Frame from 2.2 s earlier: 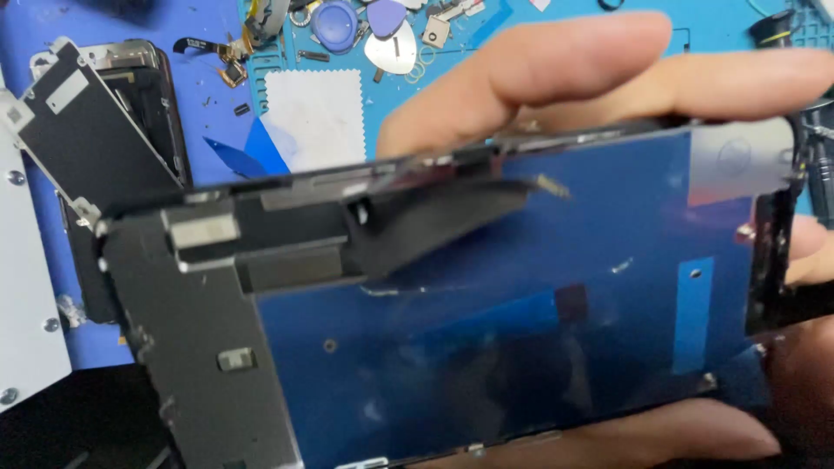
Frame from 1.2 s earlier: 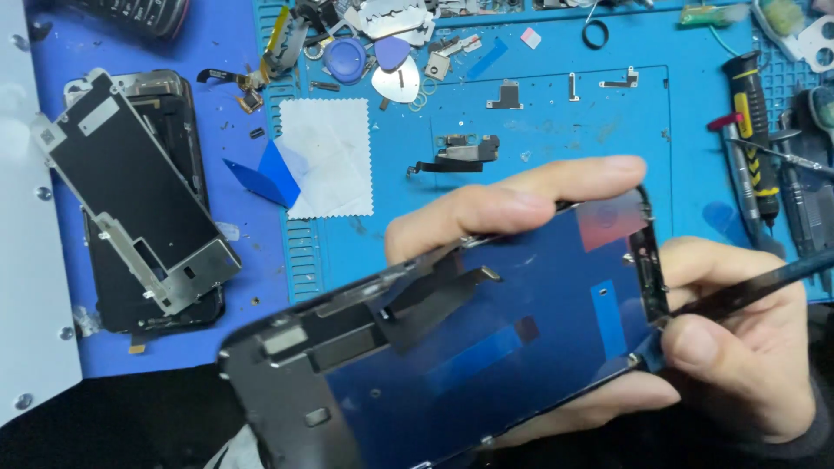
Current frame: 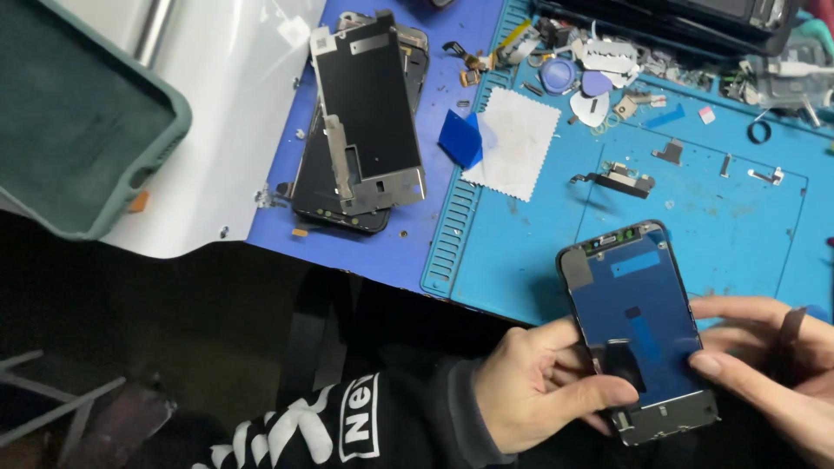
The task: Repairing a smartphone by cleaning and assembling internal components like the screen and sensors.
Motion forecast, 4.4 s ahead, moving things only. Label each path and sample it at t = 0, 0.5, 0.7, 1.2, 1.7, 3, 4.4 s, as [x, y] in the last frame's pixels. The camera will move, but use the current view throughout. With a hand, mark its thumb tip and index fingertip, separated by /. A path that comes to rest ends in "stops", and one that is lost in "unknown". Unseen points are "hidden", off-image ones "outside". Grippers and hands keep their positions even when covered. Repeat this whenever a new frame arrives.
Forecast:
blue-backed phone screen: [639, 332] [655, 291] [660, 284] [646, 289] stops
black curved tweezers: [787, 336] [767, 276] [768, 265] outside hidden hidden outside
black and silver metal shield plate: [367, 115] [367, 115] [367, 115] [367, 115] [367, 115] [305, 56] [339, 84]
black phone screen: [358, 143] [358, 143] [358, 143] [358, 143] [358, 143] [358, 143] [362, 96]
left hand: [618, 386]/[632, 351] [572, 414]/[601, 369] [567, 406]/[595, 360] [538, 415]/[576, 354] [397, 214]/[251, 91] [315, 105]/[234, 15] [386, 117]/outside
right hand: [705, 357]/[693, 309] [714, 275]/[695, 254] [714, 275]/[706, 245] [784, 287]/[791, 251] [797, 270]/[791, 257] [782, 275]/[774, 266] [790, 275]/[792, 253]

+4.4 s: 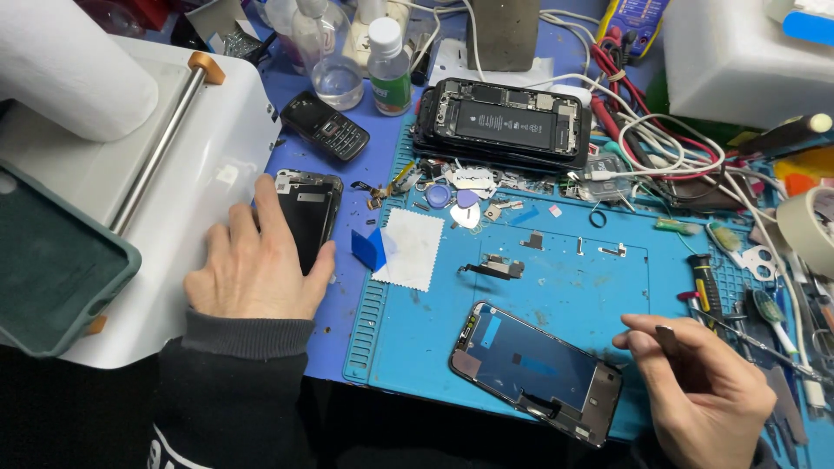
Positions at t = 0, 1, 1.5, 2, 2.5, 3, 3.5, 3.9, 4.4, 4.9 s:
black curved tweezers: [678, 354] [672, 352] [697, 366] [761, 394] [652, 384] [649, 371] [645, 374] [651, 392] [650, 390] [701, 399]
black and silver metal shield plate: [302, 234] [298, 231] [314, 236] [447, 335] [557, 436] [559, 423] [558, 419] [557, 427] [566, 416] [486, 345]
black phone screen: [319, 241] [317, 235] [336, 251] [483, 395] [528, 440] outside outside outside [557, 467] [565, 411]
left hand: [332, 253]/[257, 181] [324, 259]/[250, 194] [337, 276]/[267, 197] [449, 404]/[409, 253] outside/[588, 381] outside/[586, 372] outside/[599, 380] outside/[595, 389] outside/[585, 377] [456, 430]/[569, 329]
right hand: [639, 333]/[635, 316] [636, 329]/[633, 310] [654, 331]/[654, 313] [708, 381]/[647, 329] [664, 411]/[581, 378] [666, 402]/[590, 384] [655, 397]/[591, 379] [640, 417]/[579, 385] [637, 414]/[583, 385] [670, 408]/[609, 358]

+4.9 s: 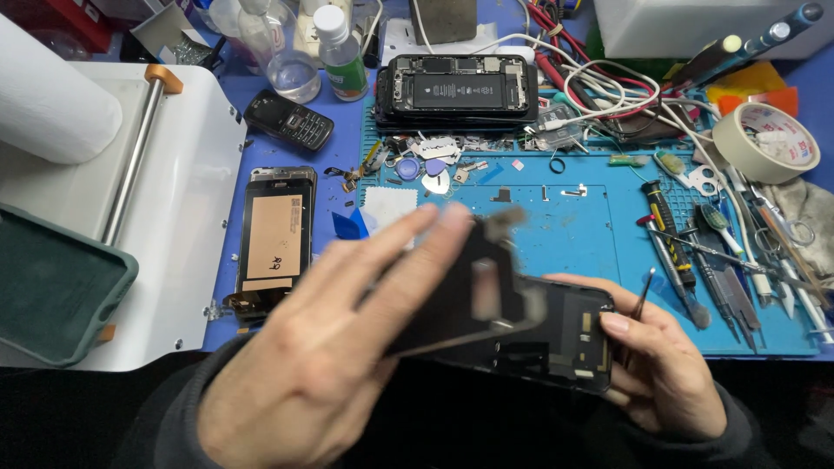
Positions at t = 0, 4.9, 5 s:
black curved tweezers: [639, 306] hidden outside
black and silver metal shield plate: [437, 293] [611, 371] [621, 372]
black phone screen: [521, 341] hidden outside

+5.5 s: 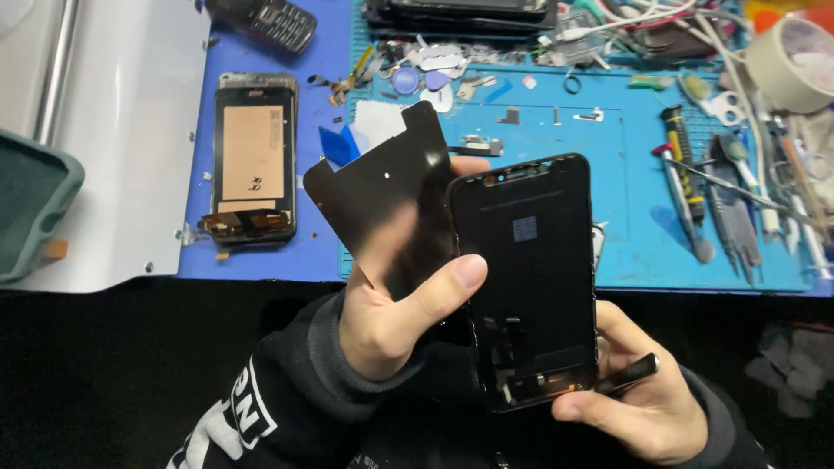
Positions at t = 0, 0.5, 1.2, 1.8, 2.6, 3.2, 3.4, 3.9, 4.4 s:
blue-backed phone screen: hidden [507, 244] [507, 244] [507, 244] [507, 244] [507, 244] [507, 244] [506, 229] [503, 209]
black curved tweezers: [625, 375] [591, 343] [565, 312] [600, 294] [690, 299] [643, 271] [628, 262] [590, 253] [641, 243]
black and silver metal shield plate: [388, 208] [278, 271] [421, 328] [255, 116] [263, 152] [242, 180] stops
black phone screen: [525, 280] [488, 298] [456, 351] [282, 108] [289, 160] [275, 168] stops
left hand: [475, 272]/[481, 179] [368, 280]/[296, 172] [423, 297]/[438, 251] [310, 140]/[156, 58] [295, 153]/[224, 159] [336, 239]/[316, 224] [345, 260]/[341, 247] [376, 270]/[355, 235] [428, 249]/[436, 155]
right hand: [563, 405]/[550, 306] [545, 383]/[520, 307] [543, 338]/[512, 296] [588, 334]/[540, 281] [679, 337]/[632, 289] [676, 283]/[675, 244] [575, 293]/[592, 210] [547, 285]/[567, 199] [556, 289]/[598, 174]

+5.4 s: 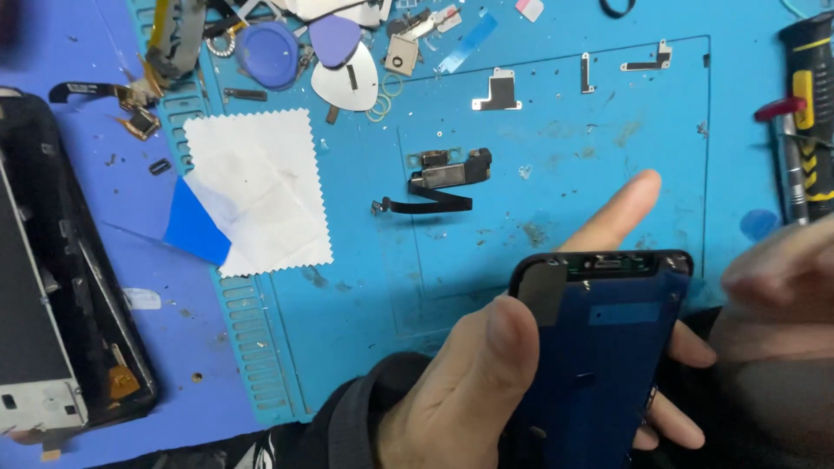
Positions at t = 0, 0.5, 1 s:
blue-backed phone screen: [593, 378] [587, 328] [594, 330]
left hand: [489, 293]/[632, 209] [472, 282]/[621, 238] [509, 286]/[630, 240]

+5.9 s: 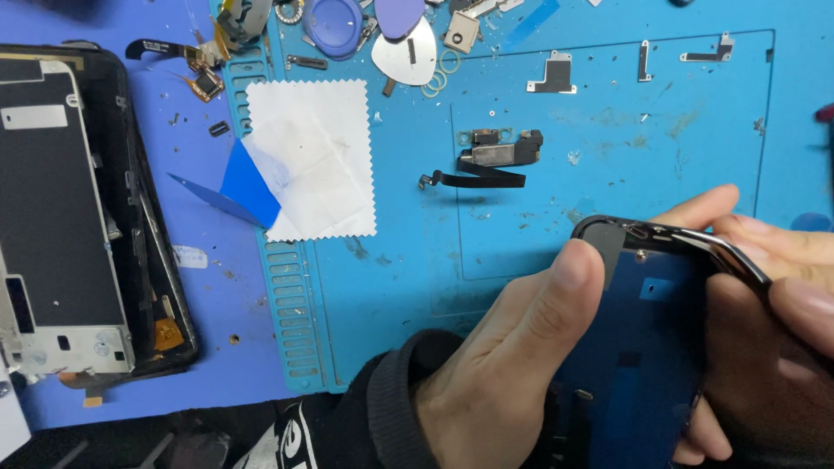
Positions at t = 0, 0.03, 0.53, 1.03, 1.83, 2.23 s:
blue-backed phone screen: [632, 358] [632, 357] [643, 356] [651, 358] [635, 349] [635, 351]
black curved tweezers: hidden hidden hidden [809, 273] [772, 279] [737, 278]
left hand: [531, 273]/[672, 247] [532, 275]/[672, 246] [518, 279]/[678, 253] [524, 285]/[688, 251] [511, 277]/[667, 244] [527, 287]/[657, 253]

